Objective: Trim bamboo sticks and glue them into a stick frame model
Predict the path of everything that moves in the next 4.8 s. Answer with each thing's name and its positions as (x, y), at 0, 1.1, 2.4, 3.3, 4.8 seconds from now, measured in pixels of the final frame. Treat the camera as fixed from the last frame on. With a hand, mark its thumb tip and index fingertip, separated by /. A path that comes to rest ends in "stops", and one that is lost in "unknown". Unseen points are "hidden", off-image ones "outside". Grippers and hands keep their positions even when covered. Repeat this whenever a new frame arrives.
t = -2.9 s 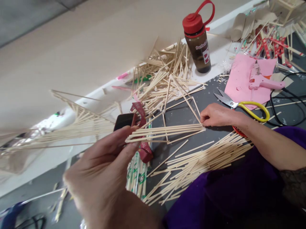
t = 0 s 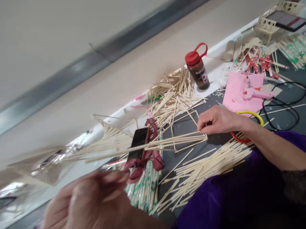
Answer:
bamboo stick: (151, 146) (188, 159) (175, 134) (162, 168) (154, 215)
scissors with red and yellow handles: (244, 118) (244, 118) (244, 118) (244, 118) (234, 117)
right hand: (203, 131)/(203, 136) (216, 148)/(217, 151) (199, 163)/(201, 159) (201, 177)/(203, 176) (249, 119)/(248, 115)

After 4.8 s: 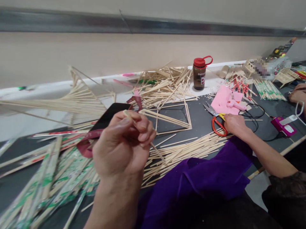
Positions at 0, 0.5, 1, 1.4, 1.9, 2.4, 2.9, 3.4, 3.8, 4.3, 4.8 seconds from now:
bamboo stick: (152, 145) (155, 151) (128, 114) (134, 117) (137, 119) (142, 118) (143, 119) (142, 117) (143, 117) (145, 120) (146, 117)
scissors with red and yellow handles: (217, 116) (224, 105) (176, 90) (168, 115) (162, 119) (160, 119) (166, 122) (167, 117) (168, 117) (176, 116) (174, 115)
left hand: (139, 122)/(137, 124) (149, 119)/(149, 122) (134, 121)/(134, 122) (135, 123)/(133, 122) (138, 126)/(140, 124) (143, 126)/(144, 128) (143, 126)/(145, 127) (141, 119)/(144, 122) (142, 120)/(148, 123) (151, 120)/(148, 129) (147, 118)/(148, 120)
right hand: (227, 122)/(226, 120) (223, 110)/(221, 109) (193, 128)/(178, 109) (180, 136)/(178, 114) (172, 140)/(171, 118) (171, 140)/(172, 118) (177, 132)/(179, 124) (175, 128)/(182, 123) (178, 128)/(185, 124) (187, 126)/(187, 123) (183, 124)/(189, 121)

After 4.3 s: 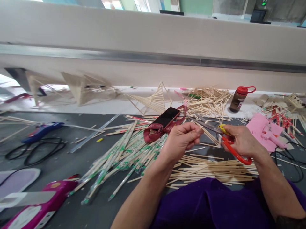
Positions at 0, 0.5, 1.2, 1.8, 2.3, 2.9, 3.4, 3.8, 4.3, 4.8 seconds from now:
bamboo stick: (200, 128) (198, 126) (196, 127) (196, 123) (194, 122) (196, 124) (194, 123) (195, 124) (205, 129) (207, 129)
left hand: (206, 130)/(199, 136) (199, 127)/(198, 129) (202, 128)/(198, 132) (196, 125)/(195, 126) (194, 125)/(195, 130) (197, 126)/(199, 132) (198, 129)/(199, 129) (201, 131)/(202, 129) (206, 134)/(209, 139) (209, 136)/(208, 144)
right hand: (223, 143)/(223, 140) (221, 140)/(225, 139) (220, 143)/(224, 142) (220, 139)/(223, 138) (218, 144)/(224, 143) (220, 141)/(222, 139) (216, 143)/(223, 141) (213, 147)/(222, 140) (216, 149)/(226, 142) (217, 150)/(230, 144)

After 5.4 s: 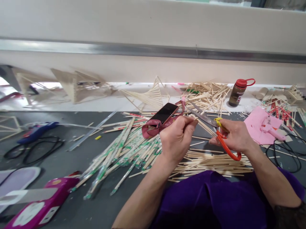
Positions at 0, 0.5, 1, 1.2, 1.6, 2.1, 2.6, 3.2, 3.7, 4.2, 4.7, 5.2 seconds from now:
bamboo stick: (194, 118) (198, 123) (199, 122) (196, 116) (194, 118) (198, 122) (192, 116) (195, 118) (192, 116) (194, 118) (194, 117) (201, 119)
left hand: (194, 121)/(195, 124) (201, 125)/(197, 130) (202, 123)/(200, 128) (193, 120)/(194, 122) (192, 121)/(194, 125) (200, 126)/(192, 133) (191, 120)/(192, 124) (198, 123)/(190, 130) (190, 119)/(191, 122) (199, 121)/(192, 126) (197, 119)/(192, 124) (197, 122)/(197, 127)
right hand: (207, 140)/(221, 134) (211, 141)/(228, 136) (213, 139)/(229, 135) (207, 139)/(221, 135) (208, 142)/(221, 137) (212, 145)/(229, 138) (207, 142)/(218, 136) (210, 143)/(226, 138) (208, 141)/(219, 134) (211, 141)/(227, 137) (212, 138)/(225, 135) (209, 141)/(221, 134)

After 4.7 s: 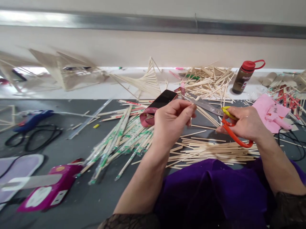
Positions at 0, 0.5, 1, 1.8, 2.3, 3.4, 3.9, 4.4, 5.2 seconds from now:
bamboo stick: (196, 103) (203, 106) (206, 105) (209, 114) (203, 104) (202, 105) (204, 106) stops
scissors with red and yellow handles: (221, 113) (219, 114) (219, 114) (222, 120) (218, 115) (219, 115) (223, 117) (225, 117) (225, 118)
left hand: (199, 105)/(193, 111) (198, 110)/(199, 115) (201, 112)/(201, 119) (208, 122)/(203, 128) (197, 109)/(198, 113) (201, 109)/(197, 113) (206, 112)/(197, 120) (207, 115)/(202, 123) (208, 116)/(198, 122)
right hand: (215, 128)/(229, 124) (211, 130)/(224, 123) (210, 130)/(223, 122) (218, 139)/(229, 126) (209, 131)/(225, 125) (212, 128)/(226, 122) (215, 135)/(231, 127) (220, 133)/(232, 126) (220, 135)/(236, 128)

